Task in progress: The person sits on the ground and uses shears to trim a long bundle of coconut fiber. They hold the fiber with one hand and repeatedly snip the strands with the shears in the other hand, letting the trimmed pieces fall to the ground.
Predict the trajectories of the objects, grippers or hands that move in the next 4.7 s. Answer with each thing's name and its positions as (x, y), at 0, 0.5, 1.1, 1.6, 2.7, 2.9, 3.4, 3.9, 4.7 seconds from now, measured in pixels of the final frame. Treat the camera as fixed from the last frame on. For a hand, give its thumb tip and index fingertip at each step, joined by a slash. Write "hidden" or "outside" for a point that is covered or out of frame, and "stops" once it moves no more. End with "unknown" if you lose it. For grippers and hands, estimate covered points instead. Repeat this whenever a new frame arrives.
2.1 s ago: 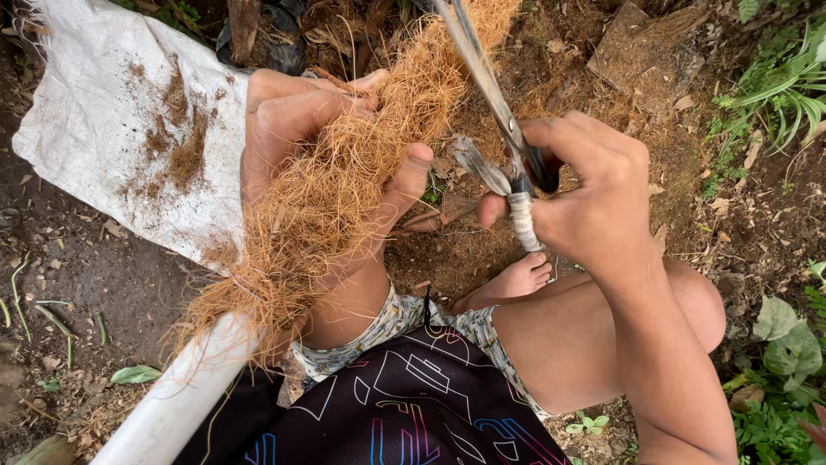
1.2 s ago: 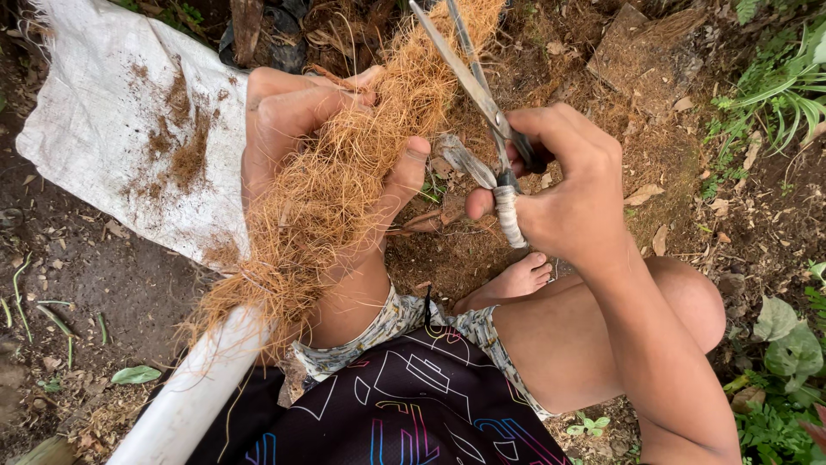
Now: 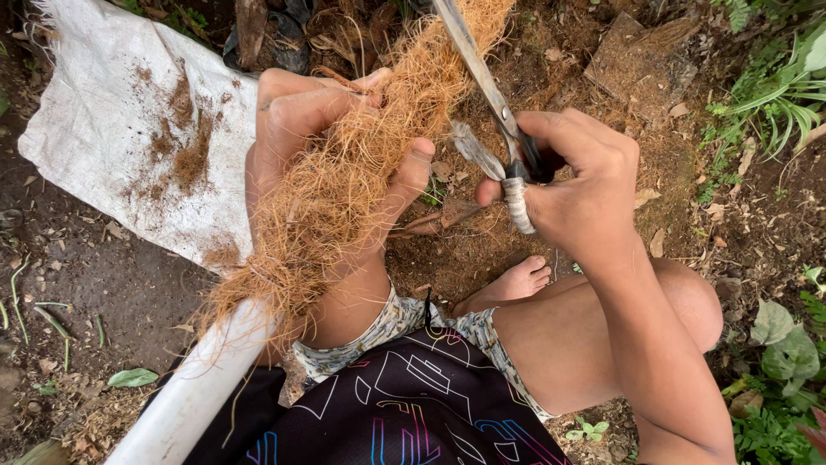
white pipe wrapped in coconut fiber: (372, 145) (373, 141) (374, 140) (366, 138) (392, 146) (392, 143) (398, 160) (383, 153) (381, 152)
metal shears with wrapped handle: (505, 116) (498, 135) (527, 126) (562, 117) (509, 111) (507, 114) (488, 125) (494, 128) (490, 141)
left hand: (432, 142)/(360, 112) (434, 133)/(359, 114) (435, 137)/(361, 108) (426, 132)/(350, 103) (448, 149)/(376, 118) (450, 152)/(374, 117) (450, 159)/(378, 133) (438, 148)/(360, 124) (437, 153)/(357, 125)
right hand: (466, 183)/(513, 126) (461, 197)/(482, 147) (465, 186)/(487, 151) (501, 176)/(523, 123) (456, 173)/(507, 131) (461, 177)/(506, 149) (446, 199)/(471, 127) (458, 219)/(477, 139) (452, 223)/(478, 151)

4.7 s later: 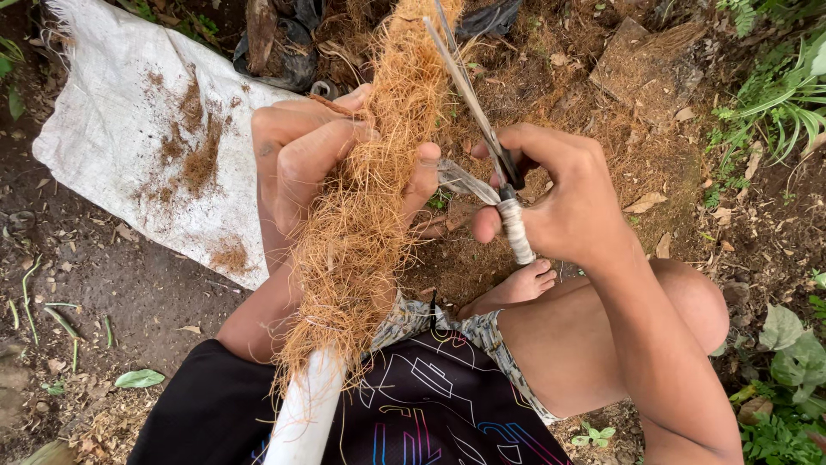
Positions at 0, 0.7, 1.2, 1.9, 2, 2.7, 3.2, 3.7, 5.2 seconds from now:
white pipe wrapped in coconut fiber: (387, 155) (416, 163) (409, 156) (406, 150) (418, 150) (381, 114) (371, 83) (443, 140) (452, 119)
metal shears with wrapped handle: (496, 145) (499, 121) (508, 124) (508, 119) (522, 116) (582, 107) (587, 87) (566, 107) (580, 111)
left hand: (442, 156)/(365, 128) (463, 177)/(407, 149) (455, 166)/(393, 133) (456, 176)/(392, 135) (457, 168)/(405, 133) (411, 137)/(386, 106) (370, 160)/(294, 115) (463, 199)/(470, 98) (442, 80)/(462, 49)
right hand: (457, 226)/(483, 154) (454, 207)/(497, 121) (462, 215)/(494, 130) (462, 201)/(506, 124) (471, 198)/(516, 124) (529, 164)/(573, 97) (540, 145)/(601, 103) (527, 161)/(584, 108) (578, 156)/(618, 113)

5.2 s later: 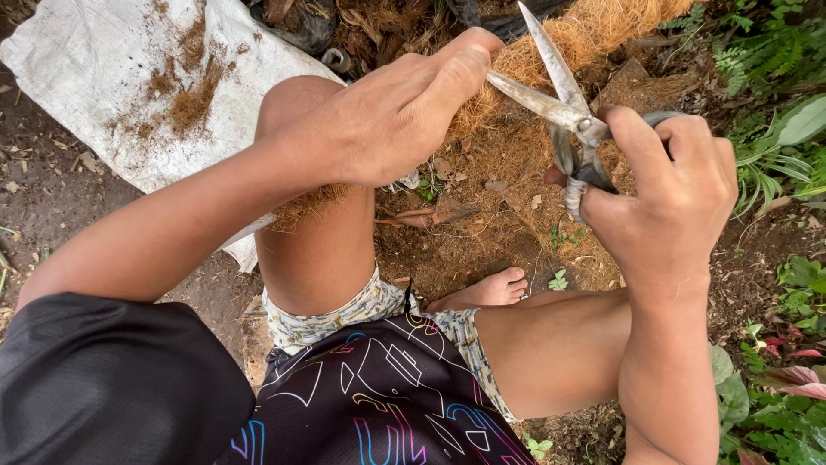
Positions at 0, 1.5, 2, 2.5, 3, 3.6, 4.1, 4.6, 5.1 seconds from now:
white pipe wrapped in coconut fiber: (471, 103) (455, 96) (432, 89) (431, 90) (439, 94) (445, 94) (471, 74) (477, 75) (492, 89)
metal shears with wrapped handle: (585, 127) (586, 125) (609, 99) (606, 93) (588, 106) (617, 95) (591, 99) (622, 99) (614, 105)
left hand: (472, 61)/(492, 39) (468, 65)/(477, 56) (457, 36)/(464, 84) (459, 38)/(460, 89) (461, 47)/(457, 90) (461, 50)/(460, 87) (464, 76)/(456, 58) (458, 100)/(466, 18) (472, 121)/(495, 39)
right hand: (574, 170)/(620, 133) (551, 162)/(618, 125) (592, 140)/(644, 107) (561, 141)/(636, 96) (585, 134)/(622, 111) (573, 139)/(625, 107) (608, 143)/(619, 112) (626, 150)/(641, 112) (586, 149)/(645, 128)

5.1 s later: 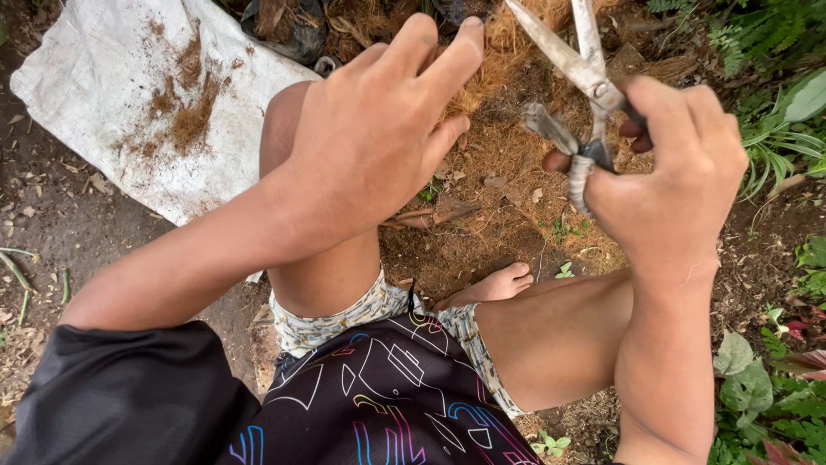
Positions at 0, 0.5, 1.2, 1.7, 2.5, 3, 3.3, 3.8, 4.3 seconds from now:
white pipe wrapped in coconut fiber: (475, 84) (452, 56) (458, 83) (471, 89) (473, 95) (482, 92) (491, 77) (475, 86) (484, 74)
metal shears with wrapped handle: (603, 92) (593, 94) (579, 89) (566, 98) (579, 97) (562, 102) (566, 101) (614, 83) (603, 79)
left hand: (459, 118)/(472, 34) (452, 103)/(476, 30) (450, 124)/(447, 26) (442, 129)/(460, 58) (443, 131)/(464, 66) (445, 130)/(470, 62) (425, 136)/(474, 64) (439, 137)/(464, 70) (419, 142)/(468, 71)
right hand: (578, 138)/(636, 113) (568, 149)/(631, 116) (567, 134)/(598, 110) (545, 144)/(589, 112) (540, 149)/(588, 111) (529, 158)/(590, 115) (543, 151)/(589, 120) (564, 145)/(639, 103) (636, 144)/(639, 103)

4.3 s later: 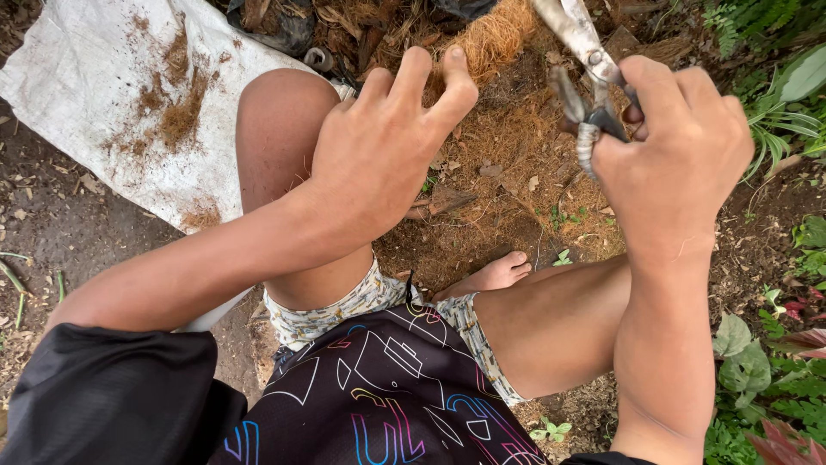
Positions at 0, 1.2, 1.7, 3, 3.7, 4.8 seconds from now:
white pipe wrapped in coconut fiber: (475, 58) (460, 44) (449, 97) (439, 95) (432, 84) (436, 100)
metal shears with wrapped handle: (596, 61) (551, 77) (555, 76) (562, 75) (560, 86) (560, 83)
left hand: (412, 131)/(459, 55) (416, 78)/(443, 40) (434, 125)/(448, 62) (432, 120)/(443, 88) (435, 97)/(444, 85) (442, 116)/(437, 87)
right hand: (631, 127)/(633, 84) (560, 115)/(581, 90) (524, 135)/(579, 94) (560, 122)/(571, 82) (520, 130)/(567, 97) (530, 143)/(587, 97)

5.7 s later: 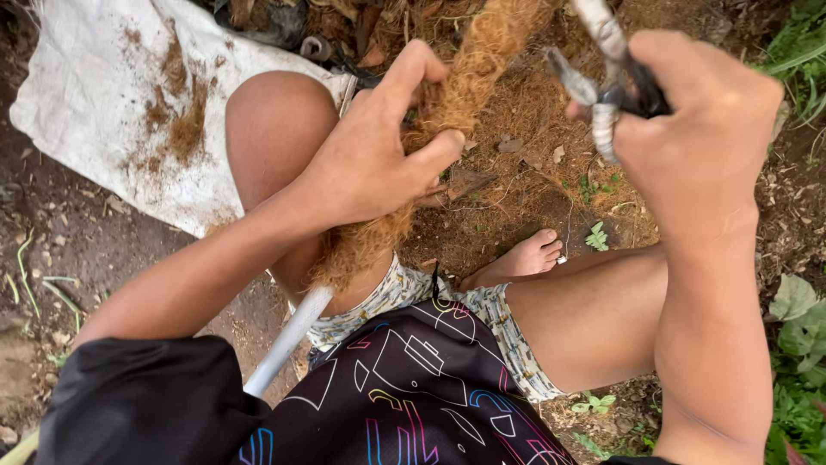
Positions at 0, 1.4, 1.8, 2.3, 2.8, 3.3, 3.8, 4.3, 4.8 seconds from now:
white pipe wrapped in coconut fiber: (449, 103) (442, 105) (444, 105) (445, 110) (447, 118) (443, 135) (449, 133) (446, 121) (453, 122)
metal shears with wrapped handle: (609, 39) (637, 40) (634, 48) (651, 66) (643, 60) (643, 50) (627, 47) (609, 60) (611, 41)
left hand: (451, 136)/(435, 83) (435, 150)/(421, 101) (436, 139)/(420, 95) (435, 136)/(428, 100) (445, 159)/(427, 82) (455, 172)/(447, 128) (456, 176)/(436, 128) (454, 165)/(428, 91) (467, 167)/(458, 105)
right hand: (610, 98)/(640, 55) (605, 102)/(659, 47) (615, 105)/(648, 55) (619, 126)/(665, 64) (615, 135)/(670, 67) (619, 122)/(655, 71) (612, 123)/(652, 65) (595, 133)/(657, 75) (590, 109)/(650, 81)

